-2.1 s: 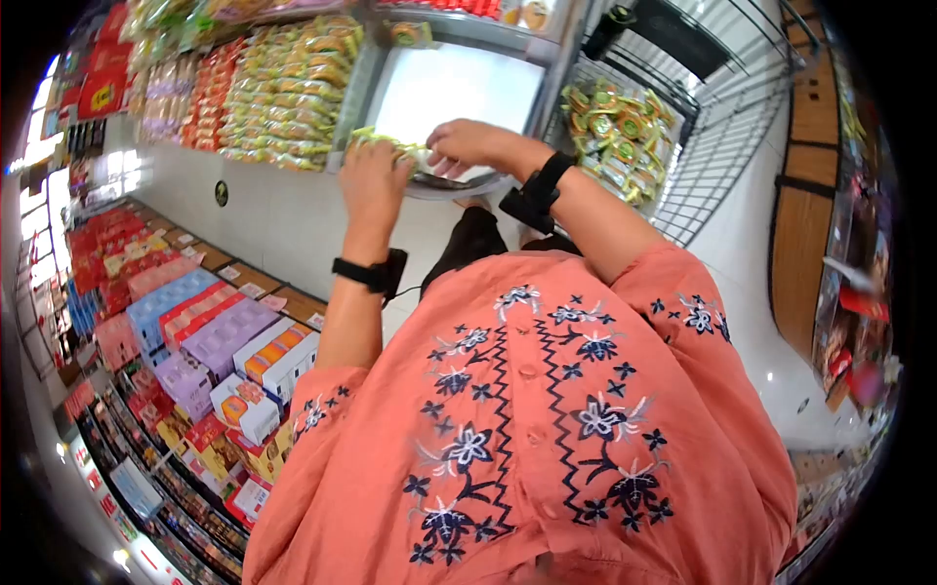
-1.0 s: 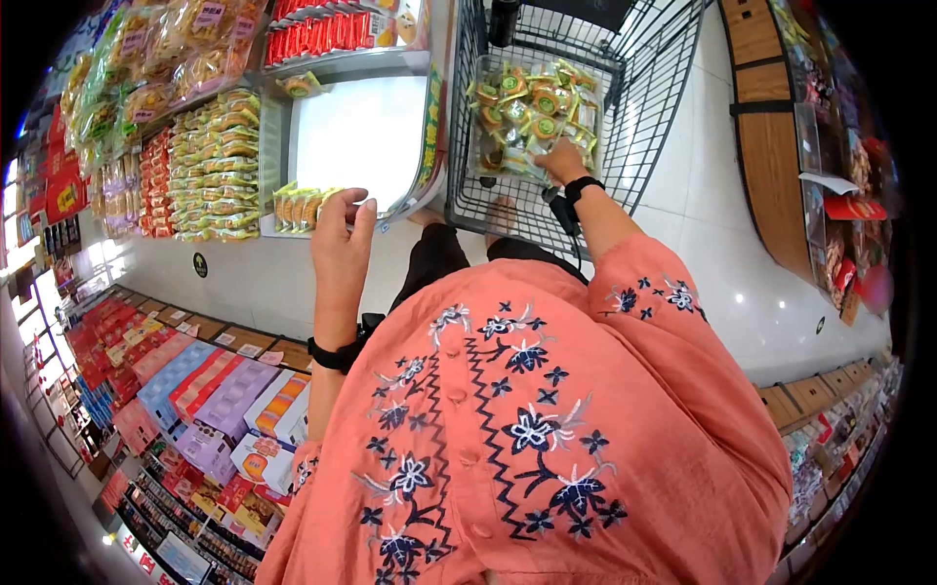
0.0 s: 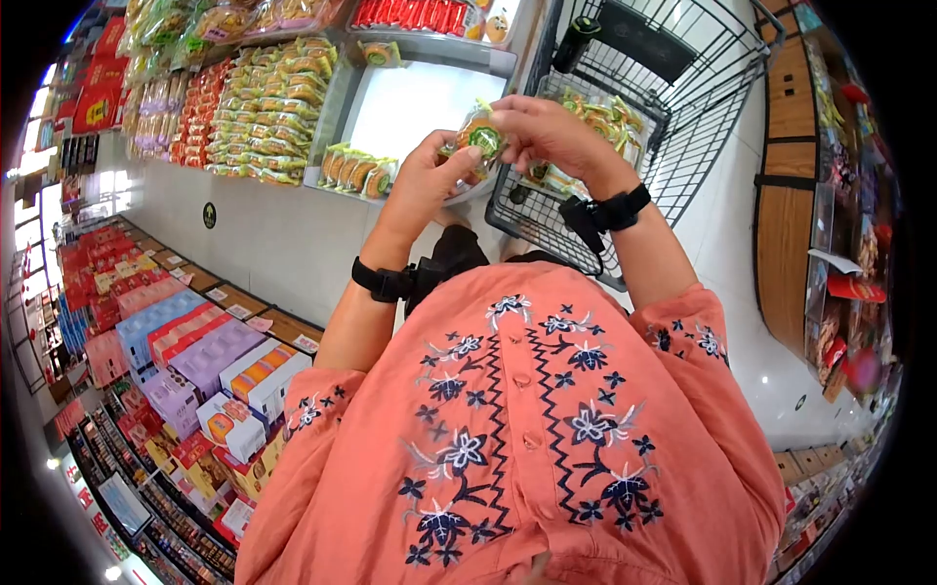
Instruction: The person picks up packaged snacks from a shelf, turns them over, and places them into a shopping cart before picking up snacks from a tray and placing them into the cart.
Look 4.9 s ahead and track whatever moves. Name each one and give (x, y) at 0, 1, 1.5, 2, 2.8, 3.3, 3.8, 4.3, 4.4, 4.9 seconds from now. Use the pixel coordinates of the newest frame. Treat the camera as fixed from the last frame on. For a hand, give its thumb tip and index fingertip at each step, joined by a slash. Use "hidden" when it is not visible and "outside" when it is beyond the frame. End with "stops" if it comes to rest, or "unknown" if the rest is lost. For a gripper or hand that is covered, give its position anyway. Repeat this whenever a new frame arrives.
green-wrapped round pastry: (477, 142) (395, 170) (387, 168) (388, 169) hidden hidden (389, 179) stops
green-wrapped round pastry: hidden hidden hidden hidden hidden (586, 189) (597, 178) (521, 125) (503, 127) (404, 152)
left hand: (476, 151)/(473, 146) (396, 183)/(380, 174) (387, 181)/(375, 165) (386, 179)/(380, 163) (416, 158)/(403, 141) (431, 171)/(417, 158) (491, 165)/(484, 144) (520, 148)/(513, 130) (504, 143)/(500, 137) (402, 158)/(388, 153)
right hand: (500, 109)/(493, 122) (414, 166)/(410, 162) (405, 174)/(402, 170) (403, 180)/(401, 182) (600, 154)/(602, 161) (593, 199)/(599, 202) (604, 159)/(605, 159) (573, 115)/(555, 115) (547, 109)/(532, 113) (434, 136)/(429, 134)

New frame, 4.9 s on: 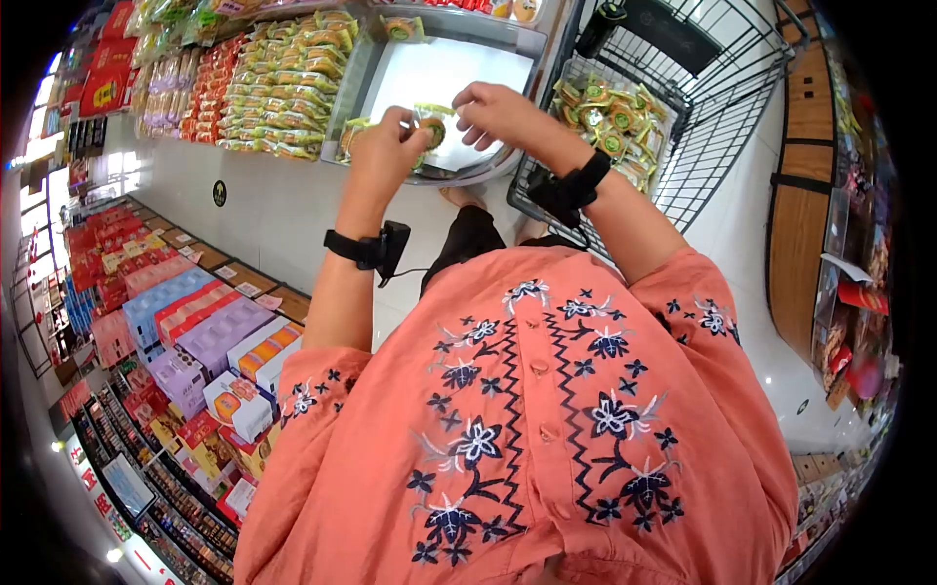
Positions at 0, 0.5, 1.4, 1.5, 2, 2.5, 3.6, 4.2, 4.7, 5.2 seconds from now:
green-wrapped round pastry: (429, 127) (429, 148) (431, 148) (430, 147) (435, 156) stops
green-wrapped round pastry: hidden hidden hidden hidden hidden hidden (610, 149) (605, 81) (495, 108) (456, 123)
left hand: (427, 133)/(412, 128) (428, 159)/(413, 149) (425, 160)/(418, 144) (426, 160)/(418, 142) (438, 151)/(431, 125) (435, 153)/(429, 138) (480, 143)/(469, 130) (568, 88)/(565, 87) (473, 102)/(480, 96) (446, 118)/(450, 110)
right hand: (462, 111)/(455, 110) (447, 151)/(440, 137) (442, 154)/(436, 146) (443, 159)/(436, 143) (542, 60)/(527, 56) (571, 88)/(556, 86) (613, 146)/(619, 141) (629, 108)/(617, 103) (524, 80)/(513, 84) (477, 105)/(471, 104)

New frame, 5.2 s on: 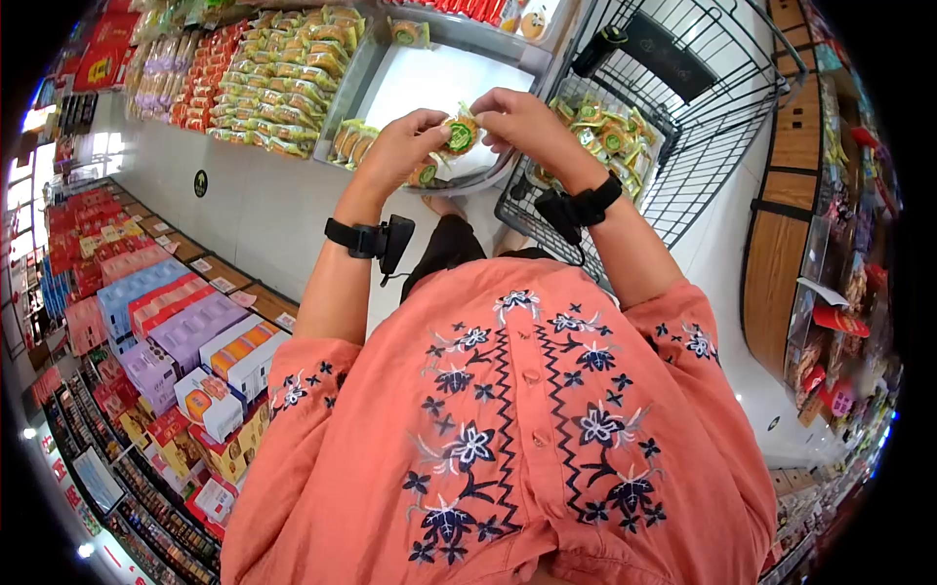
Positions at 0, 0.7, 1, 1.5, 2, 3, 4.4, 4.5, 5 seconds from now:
green-wrapped round pastry: (458, 135) (441, 162) (440, 163) (444, 163) (443, 174) stops
green-wrapped round pastry: hidden hidden hidden hidden hidden (633, 132) (393, 45) (391, 49) (391, 66)
left hand: (448, 128)/(451, 120) (438, 169)/(424, 164) (437, 167)/(425, 160) (440, 164)/(434, 150) (449, 162)/(444, 145) (447, 170)/(443, 159) (366, 42)/(384, 36) (366, 47)/(383, 41) (384, 68)/(384, 46)
right hand: (481, 118)/(474, 116) (456, 149)/(452, 149) (453, 154)/(448, 152) (451, 158)/(449, 152) (489, 109)/(484, 103) (625, 145)/(627, 144) (402, 52)/(412, 51) (393, 44)/(413, 43) (390, 65)/(400, 60)

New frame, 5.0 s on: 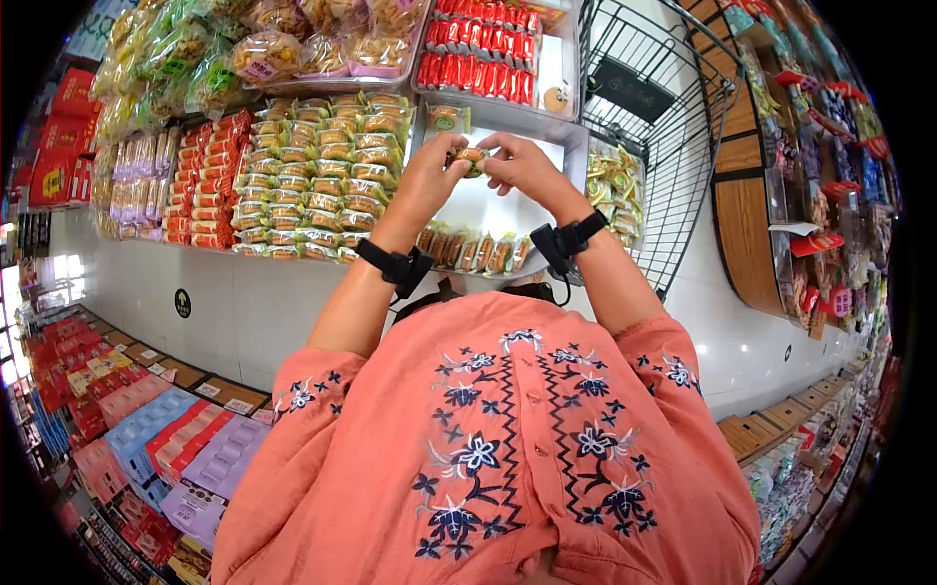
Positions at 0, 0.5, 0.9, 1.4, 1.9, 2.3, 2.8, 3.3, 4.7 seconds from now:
green-wrapped round pastry: (468, 159) (450, 126) stops
green-wrapped round pastry: hidden hidden hidden hidden hidden hidden hidden (602, 173) (530, 183)
left hand: (466, 163)/(459, 139) (458, 151)/(447, 145) (455, 131)/(458, 133) (458, 130)/(451, 129) (456, 137)/(451, 135) (487, 140)/(491, 148) (537, 166)/(537, 175) (543, 184)/(543, 191) (533, 171)/(522, 168)
right hand: (483, 161)/(480, 153) (460, 134)/(463, 122) (454, 134)/(462, 118) (453, 134)/(464, 117) (467, 139)/(473, 125) (573, 123)/(563, 121) (599, 184)/(601, 180) (585, 182)/(589, 182) (553, 179)/(553, 182)

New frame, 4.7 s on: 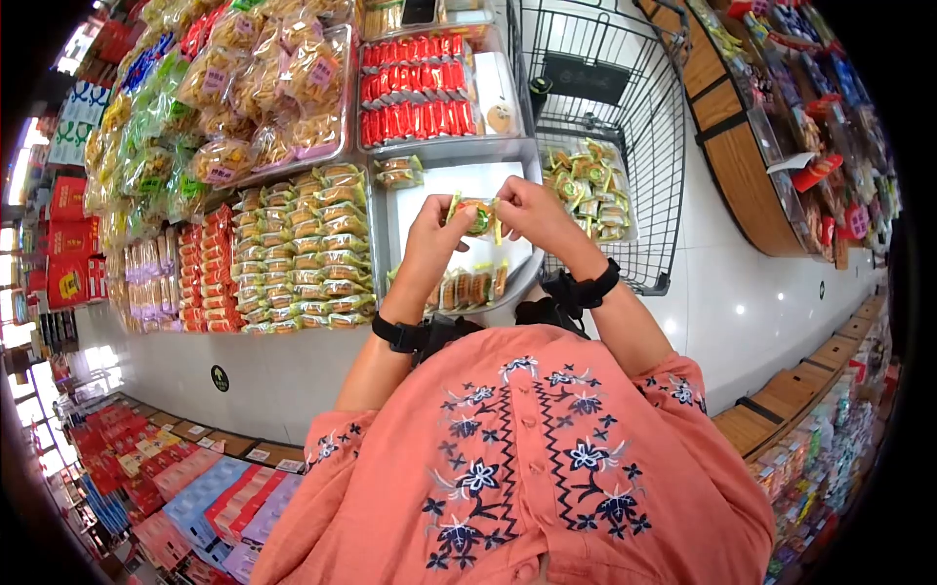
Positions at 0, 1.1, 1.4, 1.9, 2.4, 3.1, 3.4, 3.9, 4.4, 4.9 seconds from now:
green-wrapped round pastry: (476, 218) (444, 210) (437, 214) (416, 196) (402, 187) stops
left hand: (471, 207)/(466, 205) (414, 195)/(419, 197) (408, 198)/(410, 198) (405, 215)/(391, 207) (403, 194)/(404, 194) (408, 204)/(407, 202) (406, 189)/(400, 190) (408, 193)/(402, 197) (412, 189)/(391, 183) (410, 199)/(382, 187)
right hand: (497, 207)/(500, 209) (467, 202)/(466, 204) (458, 212)/(459, 212) (433, 193)/(434, 193) (420, 188)/(421, 185) (456, 173)/(454, 174) (571, 150)/(565, 152) (588, 188)/(586, 187) (567, 200)/(572, 181) (576, 197)/(579, 182)

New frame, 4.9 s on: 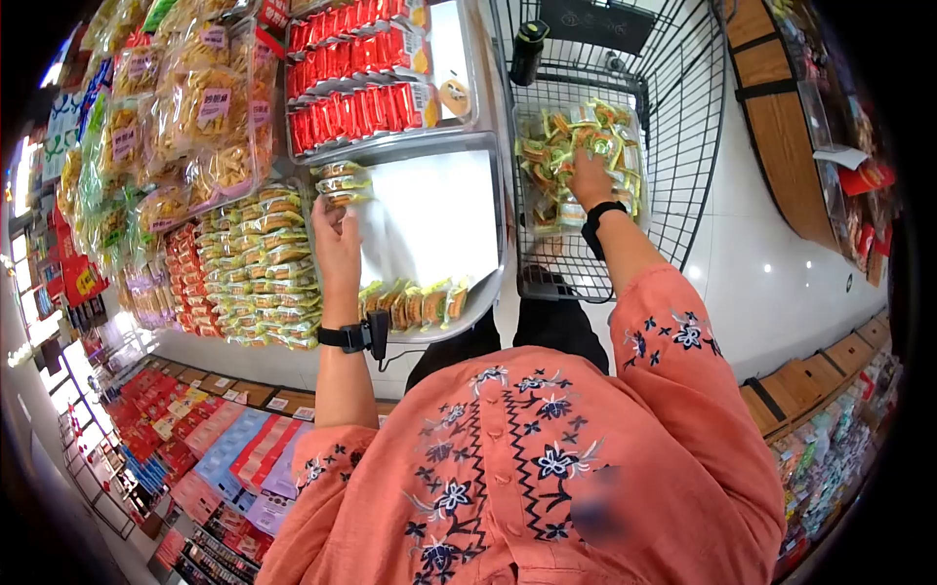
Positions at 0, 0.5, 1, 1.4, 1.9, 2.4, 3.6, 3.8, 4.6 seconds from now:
green-wrapped round pastry: hidden (573, 181) (522, 204) (322, 277) (306, 294) (314, 293) (315, 239) stops
left hand: (349, 214)/(323, 198) (350, 215)/(323, 198) (347, 237)/(340, 215) (338, 264)/(357, 245) (317, 267)/(337, 261) (322, 259)/(334, 237) (334, 236)/(350, 223) (336, 229)/(350, 216) (340, 235)/(355, 226)
right hand: (573, 176)/(579, 157) (578, 189)/(586, 180) (557, 178)/(549, 180) (362, 257)/(378, 230) (360, 252)/(367, 248) (356, 248)/(369, 245) (356, 218)/(353, 206) (357, 220)/(355, 204) (398, 196)/(401, 189)

